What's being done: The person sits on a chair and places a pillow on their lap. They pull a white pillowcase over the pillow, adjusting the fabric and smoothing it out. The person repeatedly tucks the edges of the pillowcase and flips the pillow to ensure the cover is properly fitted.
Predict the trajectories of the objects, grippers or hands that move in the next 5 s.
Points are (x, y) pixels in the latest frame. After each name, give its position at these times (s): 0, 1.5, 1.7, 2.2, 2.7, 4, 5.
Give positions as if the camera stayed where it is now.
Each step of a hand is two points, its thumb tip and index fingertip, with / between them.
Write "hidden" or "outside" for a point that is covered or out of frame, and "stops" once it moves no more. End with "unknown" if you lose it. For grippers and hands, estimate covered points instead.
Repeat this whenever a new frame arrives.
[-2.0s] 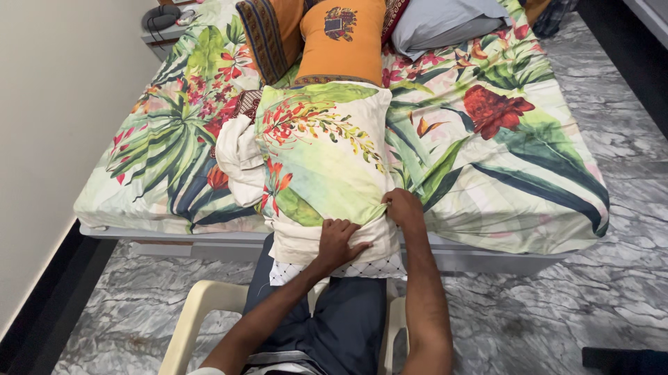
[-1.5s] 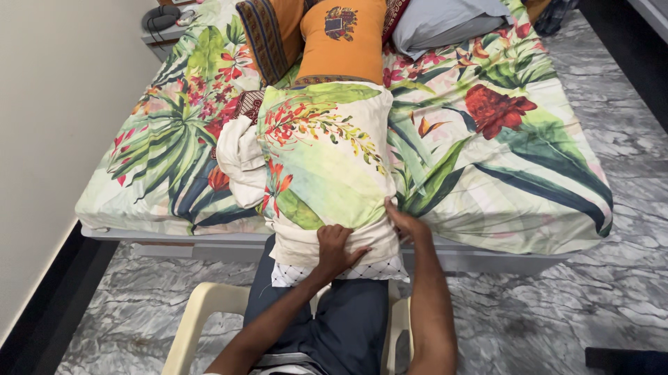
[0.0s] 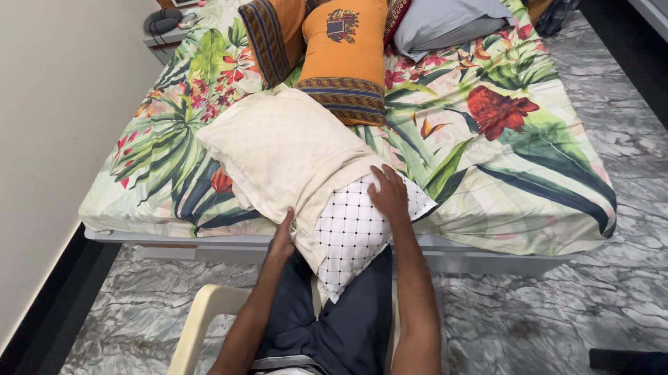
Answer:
white diamond-patterned pillow: (353, 229) (360, 234) (362, 237) (358, 234) (344, 235) (331, 264) (331, 266)
left hand: (291, 208)/(297, 205) (327, 227)/(329, 221) (333, 232)/(331, 231) (335, 254)/(315, 231) (311, 239)/(305, 233) (304, 239)/(292, 232) (292, 230)/(289, 228)
right hand: (370, 185)/(372, 166) (385, 192)/(379, 185) (385, 197)/(380, 195) (388, 192)/(388, 180) (377, 191)/(381, 188) (341, 232)/(342, 224) (347, 207)/(353, 207)

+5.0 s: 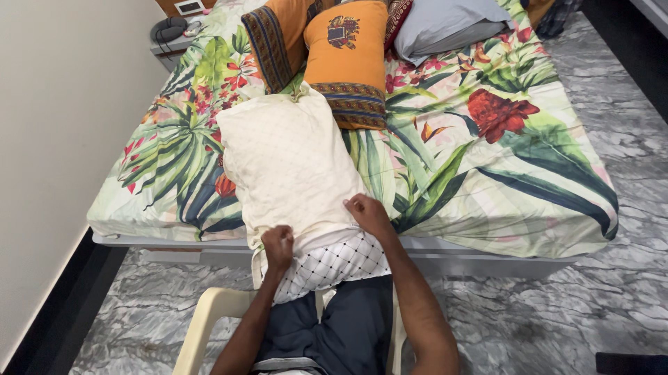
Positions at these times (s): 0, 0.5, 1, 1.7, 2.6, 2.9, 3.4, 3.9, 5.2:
cream and floral pillowcase: (291, 167) (291, 165) (290, 163) (297, 165) (299, 169) (298, 168) (302, 174) stops
white diamond-patterned pillow: (331, 265) (328, 264) (325, 263) (328, 269) (321, 270) (321, 270) (318, 276) stops
left hand: (292, 229)/(290, 226) (315, 188)/(313, 187) (304, 181)/(303, 181) (319, 210)/(313, 198) (285, 224)/(277, 215) (265, 218)/(267, 218) (273, 224)/(268, 223) (258, 224)/(260, 225) (256, 226)/(260, 234)
right hand: (347, 206)/(353, 206) (353, 198)/(354, 199) (340, 198)/(340, 182) (338, 194)/(343, 197) (342, 191)/(349, 198) (342, 203)/(347, 197) (339, 195)/(353, 208) (361, 203)/(363, 198) (361, 199)/(360, 197)

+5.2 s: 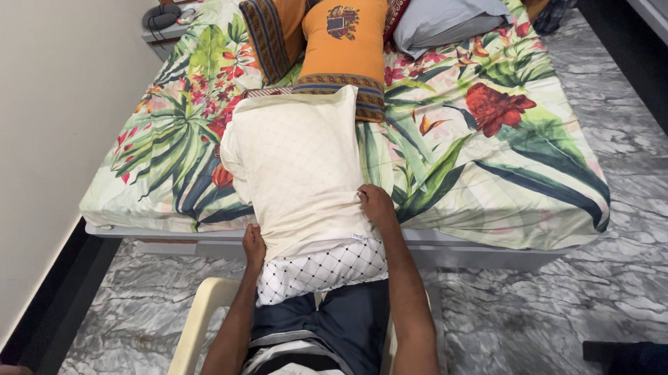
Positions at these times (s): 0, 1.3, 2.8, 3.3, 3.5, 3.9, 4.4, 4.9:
white diamond-patterned pillow: (322, 270) (324, 272) (327, 276) (332, 273) (332, 275) (333, 277) (333, 280) (329, 282)
left hand: (256, 219)/(259, 227) (293, 228)/(282, 224) (289, 240)/(290, 245) (299, 248)/(289, 243) (292, 245)/(288, 253) (294, 248)/(286, 248) (295, 252)/(287, 258) (307, 266)/(297, 253)
right hand: (360, 192)/(359, 191) (325, 214)/(328, 200) (331, 233)/(334, 235) (350, 235)/(352, 227) (354, 241)/(353, 233) (361, 243)/(361, 228) (372, 249)/(370, 242) (337, 250)/(339, 247)

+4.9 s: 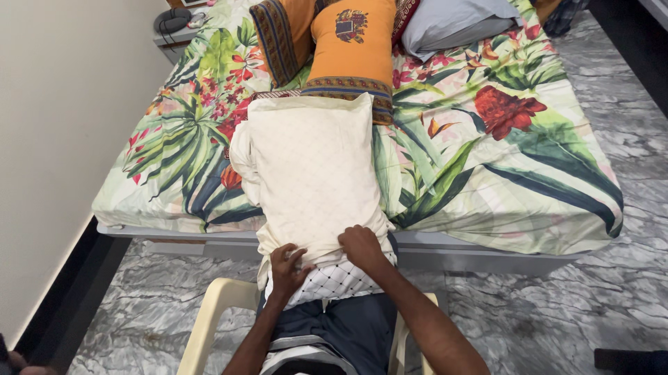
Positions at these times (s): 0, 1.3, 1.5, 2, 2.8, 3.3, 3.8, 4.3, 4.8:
left hand: (313, 265)/(303, 252) (296, 258)/(294, 255) (302, 260)/(291, 252) (284, 255)/(280, 253) (288, 257)/(281, 257) (332, 264)/(317, 248) (331, 257)/(327, 257) (272, 205)/(278, 216) (266, 204)/(265, 213)
right hand: (343, 249)/(346, 247) (356, 265)/(354, 257) (359, 249)/(357, 242) (370, 226)/(371, 224) (373, 229)/(370, 228) (371, 216)/(376, 221) (372, 203)/(379, 214) (369, 221)/(380, 229) (376, 197)/(385, 202)

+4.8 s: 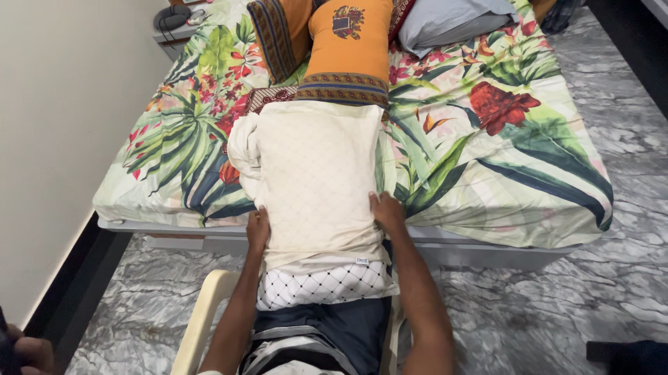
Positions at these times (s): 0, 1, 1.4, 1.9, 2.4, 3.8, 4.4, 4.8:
cream and floral pillowcase: (319, 183) (318, 182) (320, 181) (318, 180) (320, 176) (325, 171) stops
white diamond-patterned pillow: (326, 285) (332, 285) (330, 286) (329, 283) (325, 276) (332, 262) (349, 263) (342, 268)
left hand: (263, 200)/(263, 208) (312, 254)/(295, 231) (311, 278)/(300, 261) (311, 269)/(304, 264) (315, 254)/(311, 250) (318, 254)/(309, 246) (340, 263)/(329, 254) (356, 261)/(350, 255)
right hand: (371, 193)/(381, 198) (343, 253)/(353, 234) (354, 260)/(353, 249) (342, 257)/(338, 237) (339, 242)/(341, 243) (355, 242)/(358, 233) (367, 231)/(365, 228) (376, 242)/(375, 237)

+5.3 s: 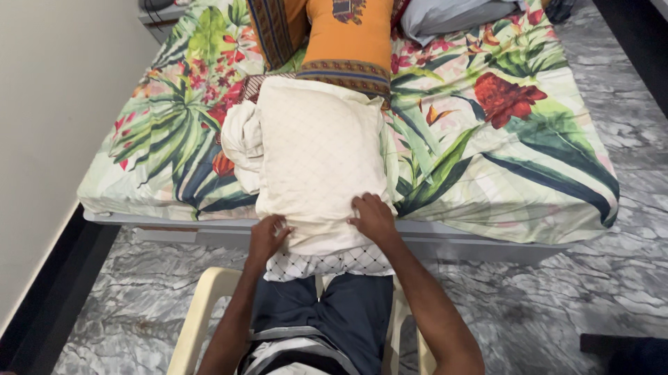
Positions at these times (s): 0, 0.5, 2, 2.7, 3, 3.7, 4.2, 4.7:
cream and floral pillowcase: (322, 164) (320, 163) (321, 165) (321, 165) (319, 155) (327, 178) stops
white diamond-patterned pillow: (328, 264) (326, 264) (335, 263) (336, 263) (347, 256) (308, 281) (323, 281) (327, 280)
left hand: (292, 233)/(285, 223) (284, 229)/(284, 225) (329, 195)/(314, 172) (328, 233)/(302, 203) (329, 226)/(308, 195) (281, 227)/(290, 220) (274, 196)/(265, 184) (288, 199)/(288, 196)
right hand: (348, 222)/(355, 209) (354, 233)/(356, 234) (345, 197)/(373, 176) (359, 199)/(380, 213) (346, 183)/(358, 183) (261, 234)/(262, 217) (323, 209)/(325, 200) (345, 196)/(347, 187)

